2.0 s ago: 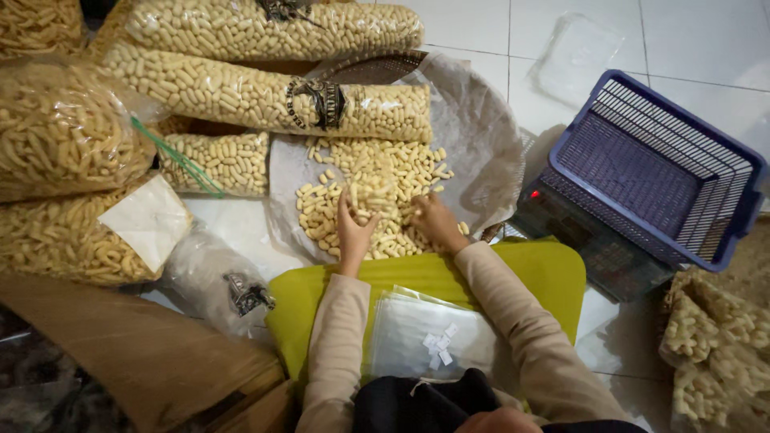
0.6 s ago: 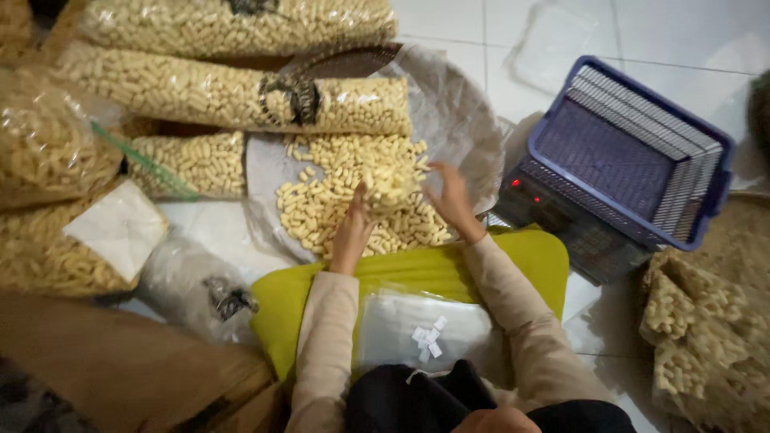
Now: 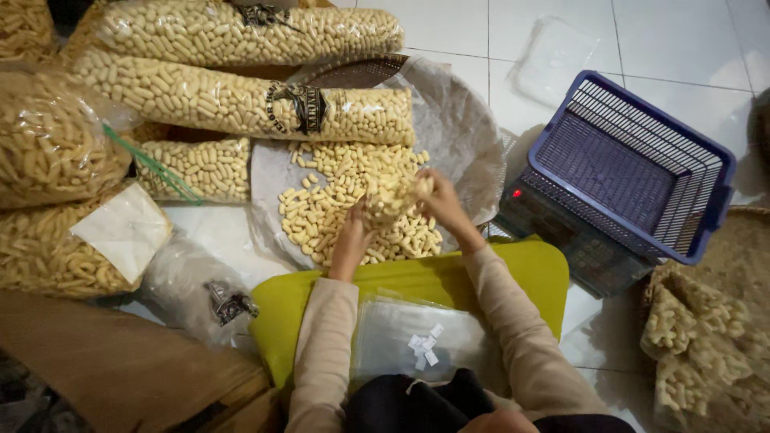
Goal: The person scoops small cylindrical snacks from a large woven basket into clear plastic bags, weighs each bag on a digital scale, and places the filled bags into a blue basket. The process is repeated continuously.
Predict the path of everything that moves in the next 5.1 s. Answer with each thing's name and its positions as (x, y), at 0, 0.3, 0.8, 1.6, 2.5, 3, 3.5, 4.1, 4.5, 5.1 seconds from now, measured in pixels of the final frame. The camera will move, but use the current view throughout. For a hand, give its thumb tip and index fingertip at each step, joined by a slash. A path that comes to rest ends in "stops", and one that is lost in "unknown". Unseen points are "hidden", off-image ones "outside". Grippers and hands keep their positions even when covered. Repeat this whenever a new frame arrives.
small clear bag of snacks: (393, 196) (398, 203) (394, 228) (378, 202) (394, 218) (405, 216) (579, 151) (615, 176) stops
left hand: (378, 229)/(364, 198) (382, 232)/(373, 199) (404, 239)/(378, 200) (387, 221)/(344, 188) (388, 230)/(370, 196) (395, 237)/(384, 200) (329, 220)/(306, 209) (299, 227)/(305, 231) (295, 233)/(300, 237) (304, 233)/(308, 238)
right hand: (414, 192)/(415, 185) (402, 175)/(401, 163) (397, 225)/(392, 214) (411, 217)/(410, 211) (435, 199)/(440, 188) (430, 204)/(437, 208) (647, 203)/(640, 183) (609, 199)/(612, 201) (382, 233)/(383, 205) (426, 189)/(420, 191)

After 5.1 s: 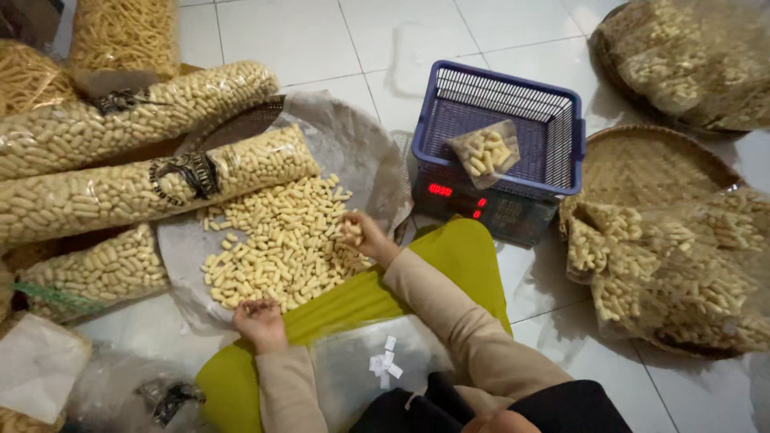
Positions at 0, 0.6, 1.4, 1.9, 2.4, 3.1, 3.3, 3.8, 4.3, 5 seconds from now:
handful of cylindrical snacks: (350, 232) (365, 225) (528, 137) hidden hidden hidden hidden hidden hidden hidden
right hand: (343, 214)/(338, 218) (368, 200)/(365, 210) (545, 132)/(531, 133) (645, 251)/(623, 231) (556, 188)/(564, 177) (511, 233)/(508, 240) (484, 229)/(484, 231) (509, 165)/(515, 152) (482, 160)/(487, 157) (349, 251)/(339, 233)

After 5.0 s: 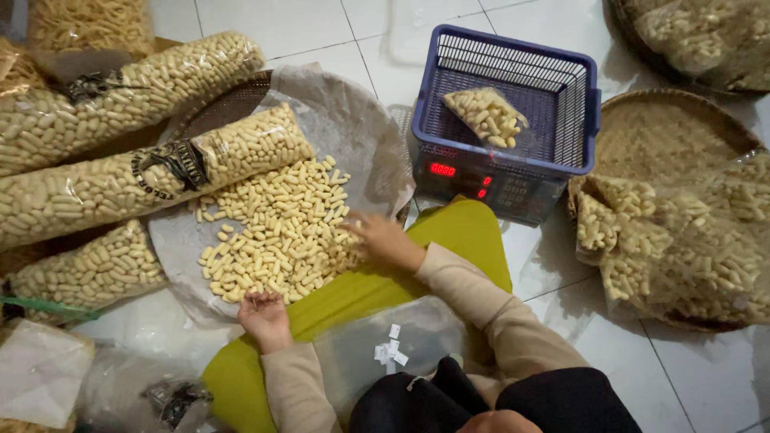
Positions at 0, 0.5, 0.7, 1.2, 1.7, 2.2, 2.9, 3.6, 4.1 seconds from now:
small clear bag of snacks: (486, 117) (486, 117) (486, 117) (486, 117) (486, 117) (486, 117) (686, 123) (656, 185) (666, 188)
left hand: (241, 297)/(245, 296) (247, 296)/(251, 297) (245, 299)/(249, 298) (244, 297)/(248, 296) (248, 293)/(253, 294) (251, 311)/(250, 299) (336, 349)/(326, 335) (319, 348)/(313, 343) (310, 351)/(301, 356)
right hand: (349, 244)/(339, 226) (494, 228)/(494, 212) (478, 230)/(477, 219) (501, 242)/(500, 240) (401, 253)/(398, 242) (525, 155)/(543, 149) outside (690, 181)/(722, 175) (717, 179)/(740, 163)

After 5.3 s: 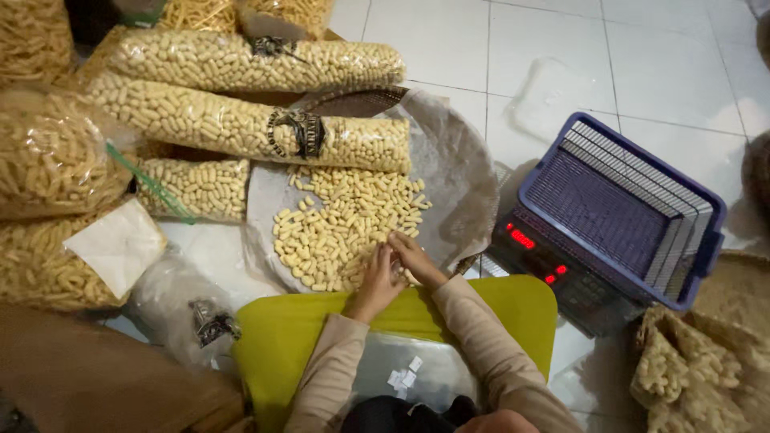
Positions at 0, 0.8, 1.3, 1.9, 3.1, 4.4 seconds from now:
empty clear plastic bag: (395, 262) (380, 264) (388, 246) (382, 252) (385, 258) (233, 203)
left hand: (400, 275)/(386, 243) (381, 260)/(383, 245) (375, 253)/(380, 237) (381, 255)/(376, 252) (381, 255)/(386, 249) (210, 200)/(214, 185)
right hand: (391, 240)/(385, 246) (386, 251)/(389, 248) (393, 237)/(394, 231) (386, 256)/(382, 244) (388, 251)/(391, 255) (307, 195)/(298, 181)

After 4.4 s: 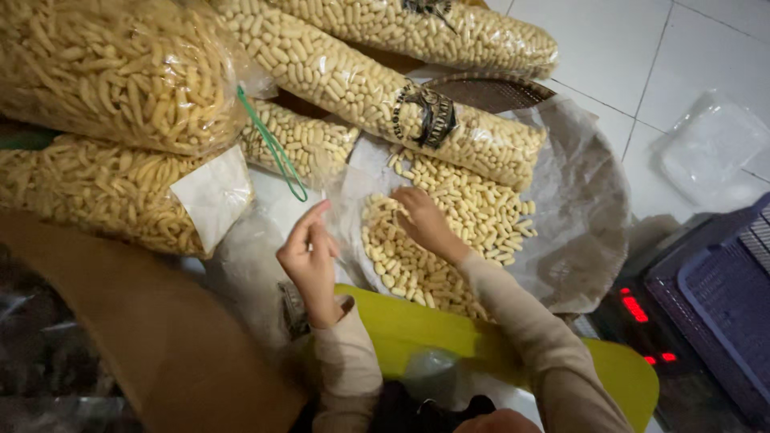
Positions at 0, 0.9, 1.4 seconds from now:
empty clear plastic bag: (340, 229) (358, 218) (428, 209)
left hand: (317, 220)/(325, 203) (335, 204)/(337, 189) (451, 216)/(452, 205)
right hand: (401, 214)/(396, 196) (394, 268)/(370, 232) (439, 242)/(444, 229)

